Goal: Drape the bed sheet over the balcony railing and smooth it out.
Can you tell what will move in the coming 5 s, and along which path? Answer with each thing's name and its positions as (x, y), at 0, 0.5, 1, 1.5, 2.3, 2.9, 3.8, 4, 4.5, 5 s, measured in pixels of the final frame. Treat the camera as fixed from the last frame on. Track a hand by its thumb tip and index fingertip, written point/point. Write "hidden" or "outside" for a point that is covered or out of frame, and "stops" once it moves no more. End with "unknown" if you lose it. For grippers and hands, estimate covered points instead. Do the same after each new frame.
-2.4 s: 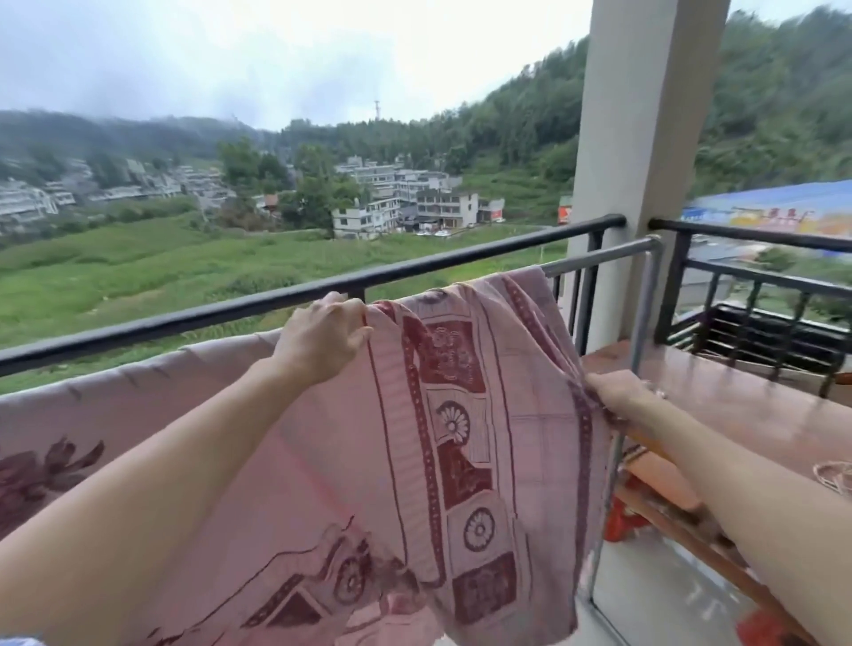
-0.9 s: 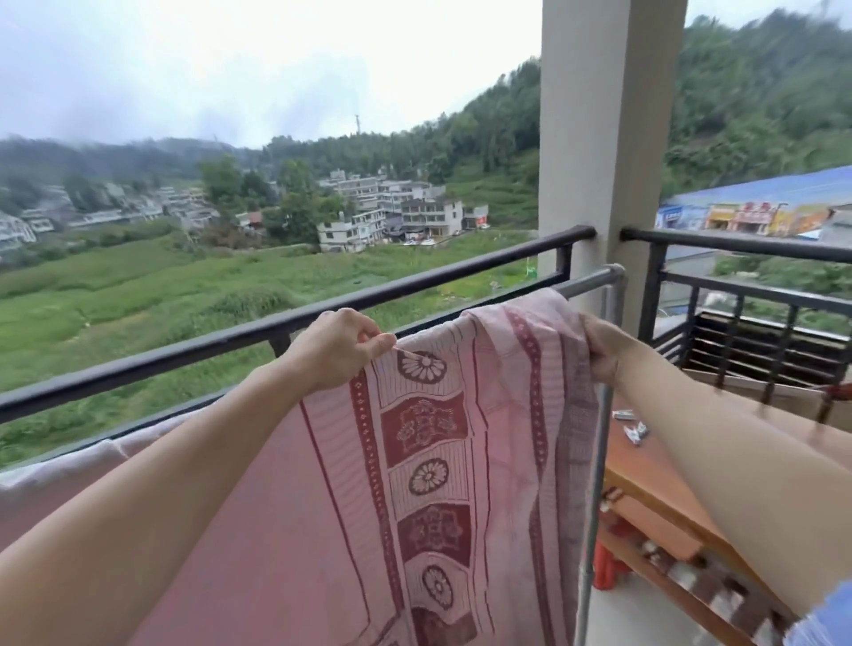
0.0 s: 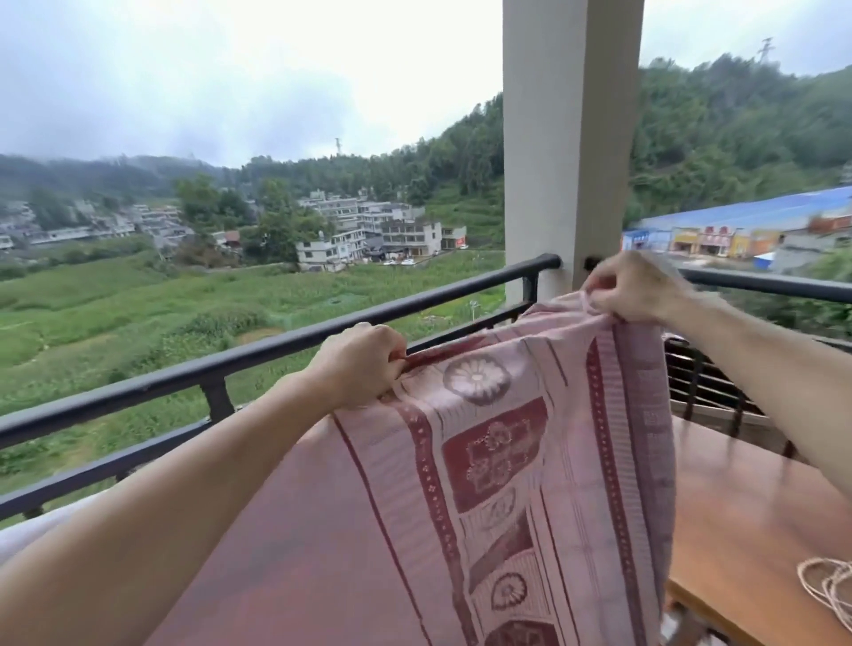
pink floral bed sheet: (399, 519) (392, 516) (376, 526) (379, 528) (365, 514) (384, 548) outside outside outside outside
left hand: (399, 358)/(387, 375) (438, 347)/(434, 366) (358, 379)/(353, 391) (468, 355)/(451, 363) (431, 366)/(413, 339) (399, 417)/(360, 407) (63, 516)/(63, 518) outside/(7, 542) outside unknown
right hand: (593, 301)/(585, 308) (556, 318)/(563, 321) (546, 343)/(538, 346) (521, 353)/(526, 363) (626, 261)/(625, 263) (580, 274)/(583, 272) (384, 422)/(397, 387) (335, 421)/(333, 409) (315, 537)/(326, 533) outside

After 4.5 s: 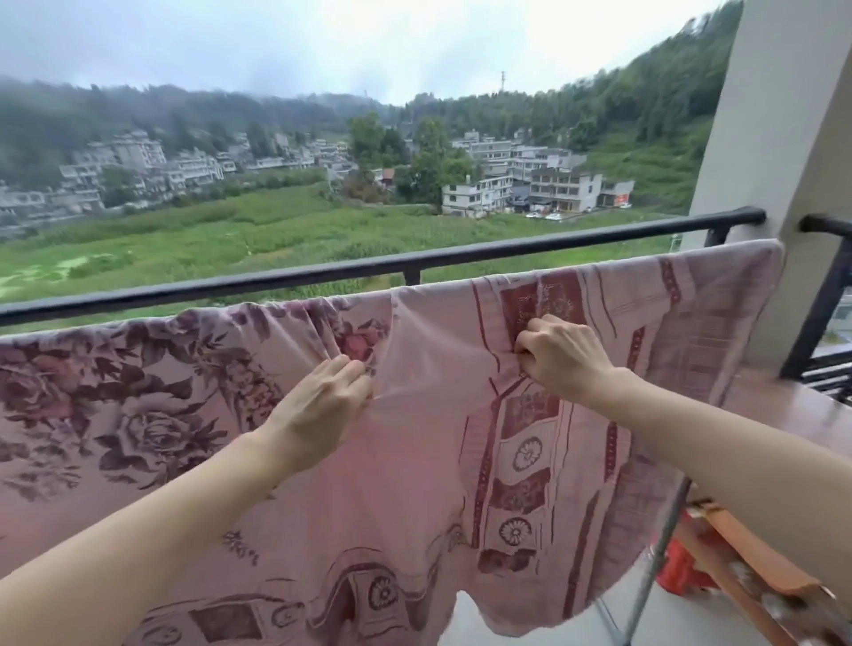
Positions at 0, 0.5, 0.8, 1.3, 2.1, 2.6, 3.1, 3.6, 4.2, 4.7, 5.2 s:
pink floral bed sheet: (359, 446) (233, 457) (101, 474) outside outside outside outside outside outside outside outside
left hand: (355, 400)/(355, 405) (55, 361)/(45, 336) outside outside outside outside outside outside outside outside outside
right hand: (523, 346)/(527, 349) (254, 307)/(259, 281) (163, 320)/(173, 317) (60, 410)/(69, 416) outside outside outside outside outside outside outside

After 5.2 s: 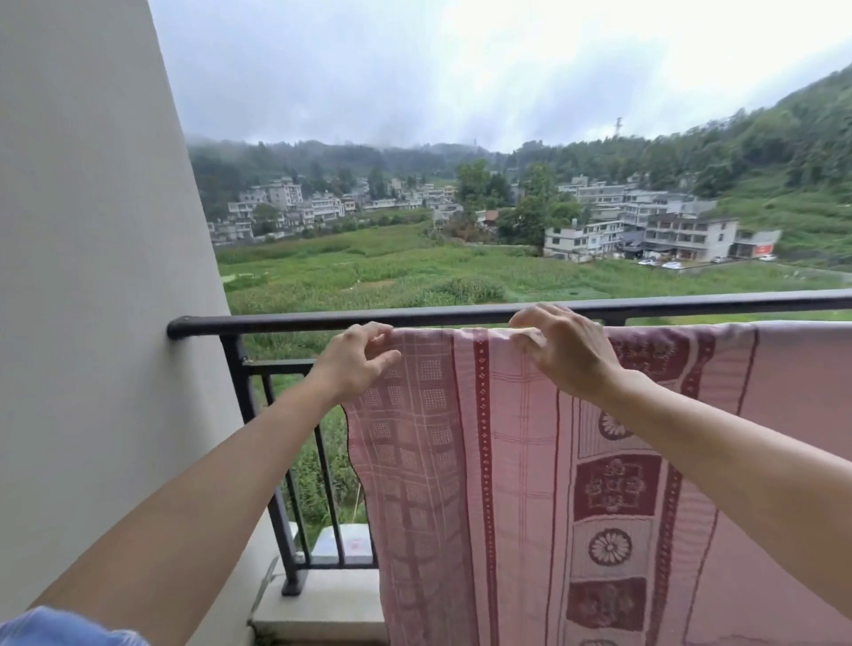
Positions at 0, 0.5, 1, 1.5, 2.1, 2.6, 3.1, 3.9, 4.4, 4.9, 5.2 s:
pink floral bed sheet: (619, 486) (645, 537) (749, 529) outside outside outside outside outside outside outside outside
left hand: (395, 353)/(390, 327) (349, 367)/(354, 368) (523, 359)/(524, 341) outside outside outside outside outside outside outside outside
right hand: (515, 336)/(514, 321) (557, 348)/(565, 350) (734, 379)/(727, 362) outside outside outside outside outside outside outside outside

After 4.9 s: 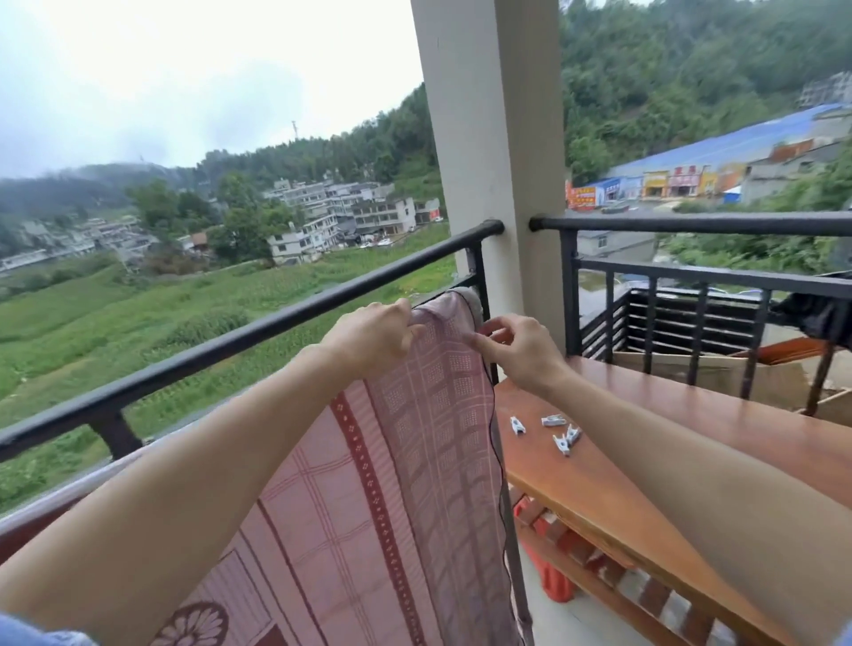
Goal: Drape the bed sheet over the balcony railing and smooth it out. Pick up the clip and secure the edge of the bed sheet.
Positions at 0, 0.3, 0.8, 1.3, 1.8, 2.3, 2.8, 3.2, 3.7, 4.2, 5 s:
pink floral bed sheet: (319, 513) (349, 449) (388, 419) (427, 432) (458, 410) (458, 410) (458, 410) (458, 410) (458, 410) (458, 410) (464, 415)
pale gray plastic clip: (572, 436) (572, 436) (572, 436) (572, 436) (572, 436) (572, 436) (572, 436) (584, 433) (616, 428) (608, 369) (537, 317)
pale gray plastic clip: (562, 445) (562, 445) (562, 445) (562, 445) (562, 445) (562, 445) (562, 445) (561, 443) (575, 444) (552, 404) (483, 278)
left hand: (421, 325)/(398, 332) (446, 298)/(421, 320) (464, 279)/(467, 303) (487, 281)/(439, 315) (541, 273)/(527, 279) (561, 400)/(560, 402) (555, 434)/(553, 438) (564, 437)/(553, 434) (567, 442)/(569, 431) (554, 325)/(551, 319) (532, 293)/(496, 277)
right hand: (463, 334)/(481, 336) (468, 310)/(471, 314) (492, 281)/(487, 287) (494, 378)/(473, 373) (540, 358)/(542, 357) (636, 415)/(632, 411) (593, 426)/(583, 422) (591, 431)/(591, 427) (617, 425)/(623, 428) (600, 371)/(603, 370) (523, 309)/(530, 312)

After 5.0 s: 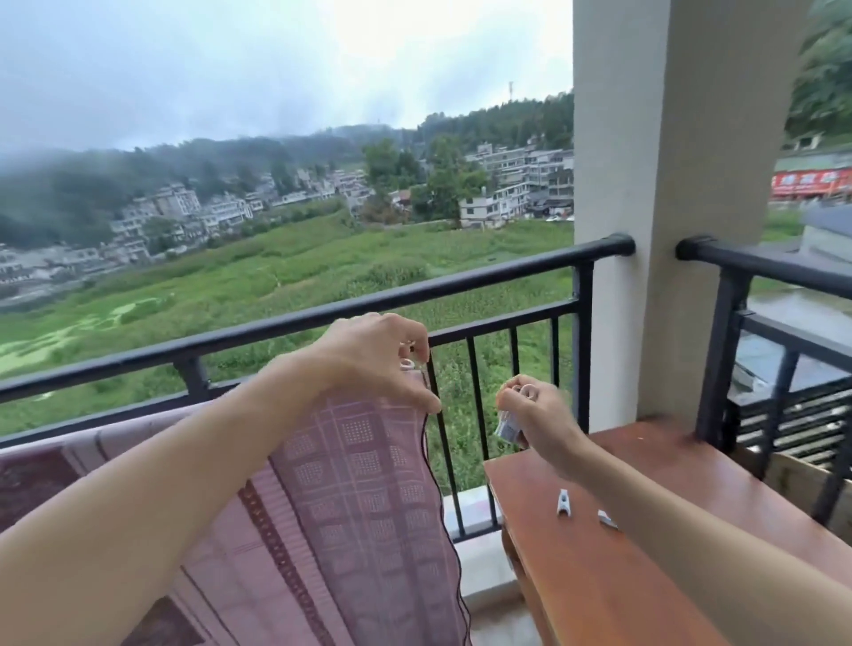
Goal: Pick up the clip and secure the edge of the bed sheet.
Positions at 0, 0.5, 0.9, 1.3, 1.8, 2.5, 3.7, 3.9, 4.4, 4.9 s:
pink floral bed sheet: (266, 539) (259, 525) (248, 538) (260, 542) (276, 549) (259, 526) (249, 527) (279, 507) stops
pale gray plastic clip: (513, 420) (474, 395) (446, 444) (469, 452) (473, 426) (479, 388) (414, 391) (419, 393) (414, 399) (414, 399)
pale gray plastic clip: (407, 358) (408, 360) (410, 385) (413, 384) (417, 382) (394, 333) (403, 320) (414, 306) (541, 406) (595, 531)
left hand: (444, 405)/(428, 361) (427, 370)/(407, 367) (403, 367)/(403, 377) (399, 396)/(389, 407) (409, 412)/(432, 398) (406, 361)/(411, 366) (425, 351)/(409, 346) (445, 341)/(423, 322) (546, 418)/(570, 403) (581, 548)/(565, 562)
right hand: (494, 403)/(503, 410) (427, 404)/(433, 360) (405, 453)/(429, 459) (429, 448)/(441, 452) (456, 458)/(462, 465) (491, 386)/(487, 369) (432, 383)/(425, 371) (447, 388)/(445, 361) (579, 419)/(568, 423) (614, 538)/(604, 509)

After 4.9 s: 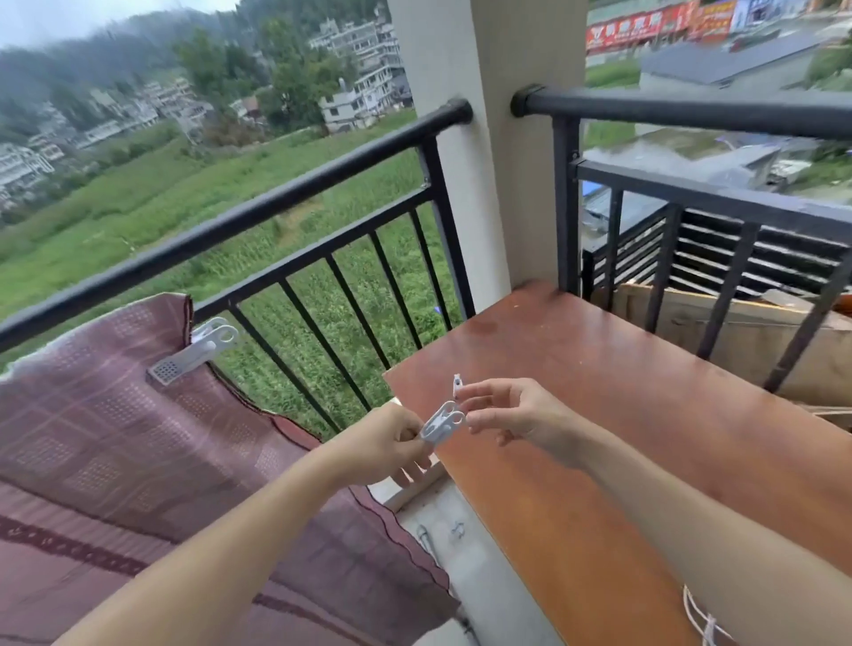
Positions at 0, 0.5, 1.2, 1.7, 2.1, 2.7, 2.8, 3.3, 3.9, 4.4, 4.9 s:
pink floral bed sheet: (160, 493) (140, 515) (152, 547) (184, 545) (193, 534) (216, 512) (224, 487) stops
pale gray plastic clip: (442, 422) (459, 459) (404, 526) (405, 524) (380, 541) (390, 536) stops
pale gray plastic clip: (458, 384) (458, 384) (458, 384) (458, 384) (458, 384) (458, 384) (458, 384) (458, 384) (458, 379) (454, 398) (430, 525)
pale gray plastic clip: (500, 386) (500, 386) (500, 386) (500, 386) (500, 386) (500, 386) (500, 386) (500, 386) (500, 383) (513, 402) (476, 472)
left hand: (437, 440)/(427, 458) (350, 512)/(345, 463) (342, 486)/(354, 489) (354, 498)/(365, 501) (357, 500)/(364, 507) (369, 489)/(372, 481) (383, 479)/(377, 468) (434, 441)/(433, 440) (467, 381)/(450, 384) (453, 406)/(448, 405) (417, 548)/(421, 522)
right hand: (464, 421)/(455, 396) (469, 466)/(475, 467) (409, 524)/(416, 515) (411, 515)/(418, 507) (390, 529)/(392, 523) (409, 540)/(405, 494) (437, 523)/(435, 483) (514, 458)/(521, 438) (505, 391)/(509, 372) (514, 407)/(518, 403) (474, 480)/(488, 476)

